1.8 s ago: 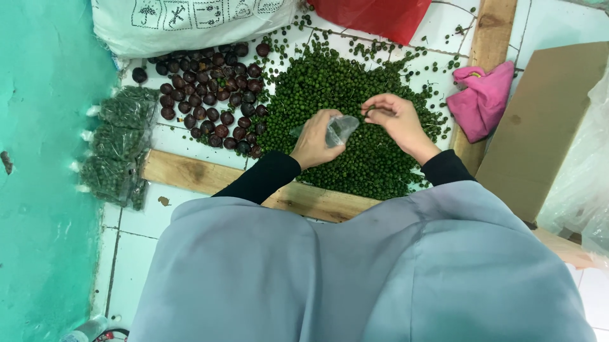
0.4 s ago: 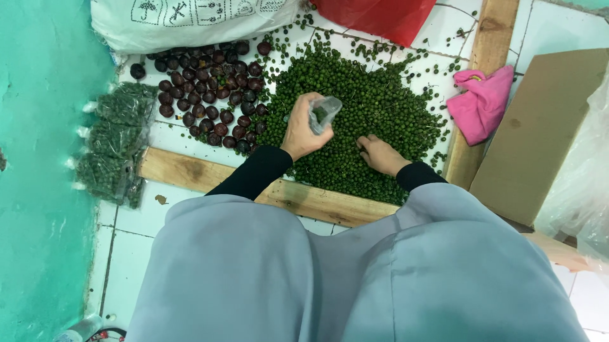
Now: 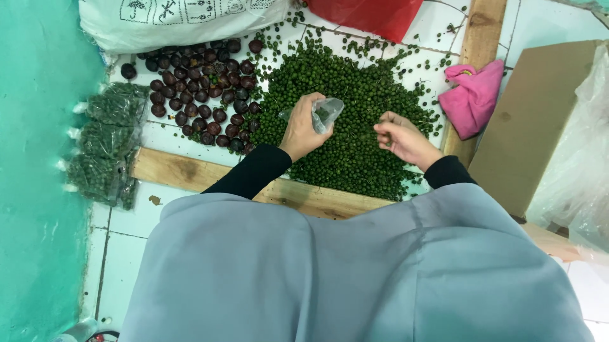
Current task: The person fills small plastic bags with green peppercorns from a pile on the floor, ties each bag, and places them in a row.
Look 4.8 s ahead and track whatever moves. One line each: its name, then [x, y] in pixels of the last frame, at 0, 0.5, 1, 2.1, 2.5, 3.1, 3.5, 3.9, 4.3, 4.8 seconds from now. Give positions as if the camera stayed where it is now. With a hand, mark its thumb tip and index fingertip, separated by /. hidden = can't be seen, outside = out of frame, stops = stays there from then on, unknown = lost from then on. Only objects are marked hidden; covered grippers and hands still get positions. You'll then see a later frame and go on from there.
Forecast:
small clear plastic bag: [324, 115] [342, 139] [341, 132] [345, 134] [311, 147] [309, 145] [314, 135] [319, 130] [305, 140] [312, 141]
left hand: [331, 124]/[323, 97] [350, 153]/[348, 120] [348, 147]/[344, 112] [335, 135]/[328, 121] [302, 146]/[300, 131] [332, 164]/[307, 129] [321, 155]/[304, 127] [318, 157]/[304, 123] [296, 161]/[290, 132] [297, 163]/[295, 134]
right hand: [375, 128]/[381, 122] [355, 141]/[353, 136] [343, 144]/[346, 128] [358, 138]/[349, 122] [334, 151]/[314, 131] [324, 148]/[309, 123] [339, 137]/[323, 111] [341, 131]/[331, 104] [356, 122]/[357, 95] [366, 123]/[364, 115]

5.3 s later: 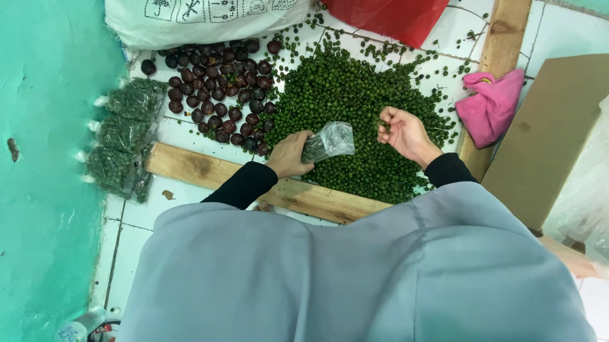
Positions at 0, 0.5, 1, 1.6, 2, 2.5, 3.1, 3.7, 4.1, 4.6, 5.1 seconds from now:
small clear plastic bag: [327, 143] [327, 142] [318, 134] [332, 145] [330, 139] [331, 141] [310, 128] [327, 140] [331, 145] [330, 140] [328, 139]
left hand: [311, 162]/[312, 134] [319, 160]/[316, 133] [313, 153]/[305, 128] [314, 163]/[315, 138] [313, 159]/[312, 134] [318, 158]/[317, 134] [313, 147]/[302, 124] [317, 157]/[312, 131] [318, 160]/[316, 137] [322, 158]/[317, 133] [315, 157]/[311, 131]
right hand: [391, 122]/[389, 119] [348, 134]/[332, 120] [375, 141]/[367, 123] [368, 151]/[366, 131] [385, 130]/[382, 127] [355, 143]/[350, 131] [361, 157]/[353, 138] [383, 127]/[378, 119] [382, 119]/[375, 111] [370, 103]/[356, 95] [352, 131]/[346, 122]

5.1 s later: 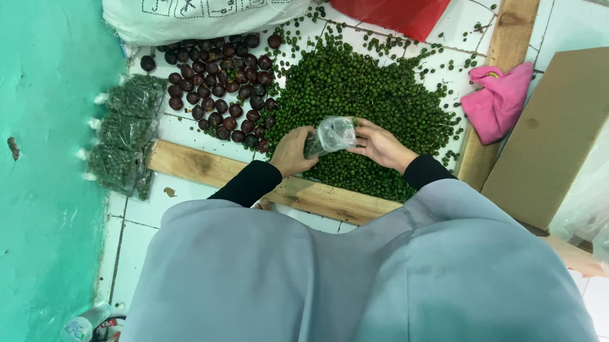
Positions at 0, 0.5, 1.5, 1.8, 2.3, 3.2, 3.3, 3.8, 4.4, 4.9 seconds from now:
small clear plastic bag: [330, 137] [331, 138] [328, 139] [331, 136] [330, 138] [329, 138] [331, 136] [337, 137] [318, 139] [331, 146]
handful of green peppercorns: hidden hidden hidden hidden hidden [376, 141] [380, 135] [366, 133] hidden hidden
right hand: [355, 128]/[348, 120] [375, 116]/[362, 99] [361, 145]/[357, 138] [390, 118]/[390, 109] [363, 115]/[352, 99] [376, 141]/[369, 134] [383, 132]/[375, 125] [375, 134]/[370, 130] [378, 112]/[376, 106] [360, 128]/[357, 121]

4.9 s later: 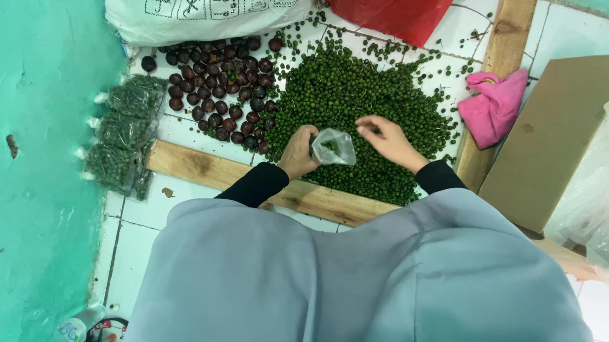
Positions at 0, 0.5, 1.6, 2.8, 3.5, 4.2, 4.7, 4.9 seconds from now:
small clear plastic bag: [331, 147] [309, 131] [337, 141] [331, 135] [335, 139] [320, 139] [332, 134] [335, 136]
right hand: [360, 129]/[356, 122] [365, 163]/[355, 144] [361, 143]/[346, 124] [383, 130]/[374, 122] [359, 140]/[344, 130] [371, 165]/[365, 157] [381, 131]/[375, 125] [377, 126]/[370, 120]

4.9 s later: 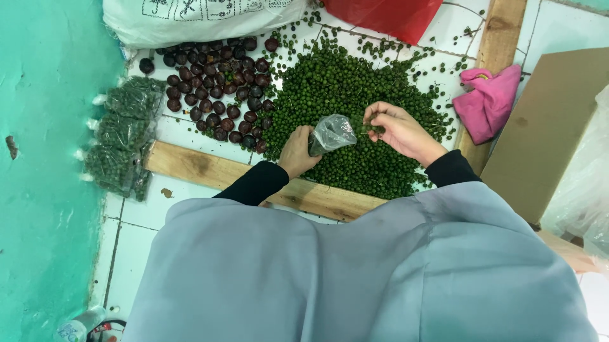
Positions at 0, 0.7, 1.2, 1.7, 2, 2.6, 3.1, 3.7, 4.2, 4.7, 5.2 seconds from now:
small clear plastic bag: [330, 135] [332, 141] [313, 141] [333, 144] [331, 137] [331, 141] [330, 140] [342, 129] [345, 126] [360, 124] [348, 143]
handful of green peppercorns: hidden hidden hidden [374, 144] [385, 120] hidden hidden hidden hidden hidden hidden
left hand: [319, 154]/[313, 135] [321, 157]/[316, 138] [328, 154]/[312, 138] [325, 152]/[320, 133] [317, 150]/[314, 128] [320, 153]/[317, 132] [330, 148]/[324, 129] [351, 155]/[331, 114] [353, 156]/[338, 107] [364, 127]/[365, 129] [357, 143]/[352, 142]
right hand: [370, 123]/[364, 117] [356, 135]/[339, 127] [364, 136]/[366, 119] [368, 150]/[368, 142] [385, 114]/[379, 118] [354, 147]/[342, 131] [349, 139]/[351, 117] [356, 139]/[351, 145] [361, 133]/[353, 137] [375, 109]/[365, 103] [350, 142]/[358, 118]

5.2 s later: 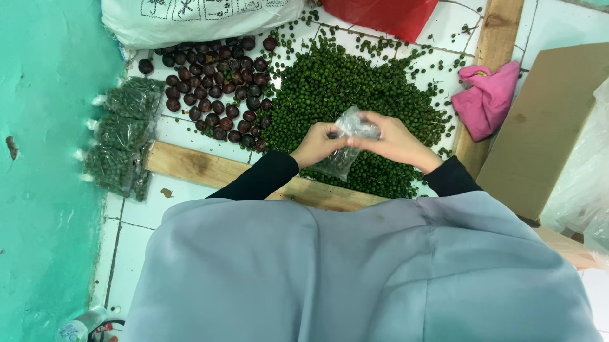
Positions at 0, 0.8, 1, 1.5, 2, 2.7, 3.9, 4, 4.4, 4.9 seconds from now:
small clear plastic bag: [344, 143] [342, 152] [342, 160] [349, 141] [338, 133] [333, 159] [318, 142] [319, 143] [322, 137] [322, 138]
left hand: [354, 142]/[349, 141] [350, 158]/[336, 162] [357, 165]/[334, 170] [346, 151]/[341, 150] [328, 146]/[322, 144] [330, 165]/[325, 160] [324, 133]/[327, 127] [326, 136]/[325, 130] [330, 137]/[334, 140] [323, 133]/[331, 133]
right hand: [346, 141]/[354, 117] [338, 162]/[346, 123] [347, 144]/[346, 142] [392, 93]/[391, 104] [374, 126]/[373, 117] [361, 162]/[351, 145] [331, 145]/[333, 134] [331, 144]/[331, 134] [328, 129]/[324, 121] [330, 143]/[329, 122]

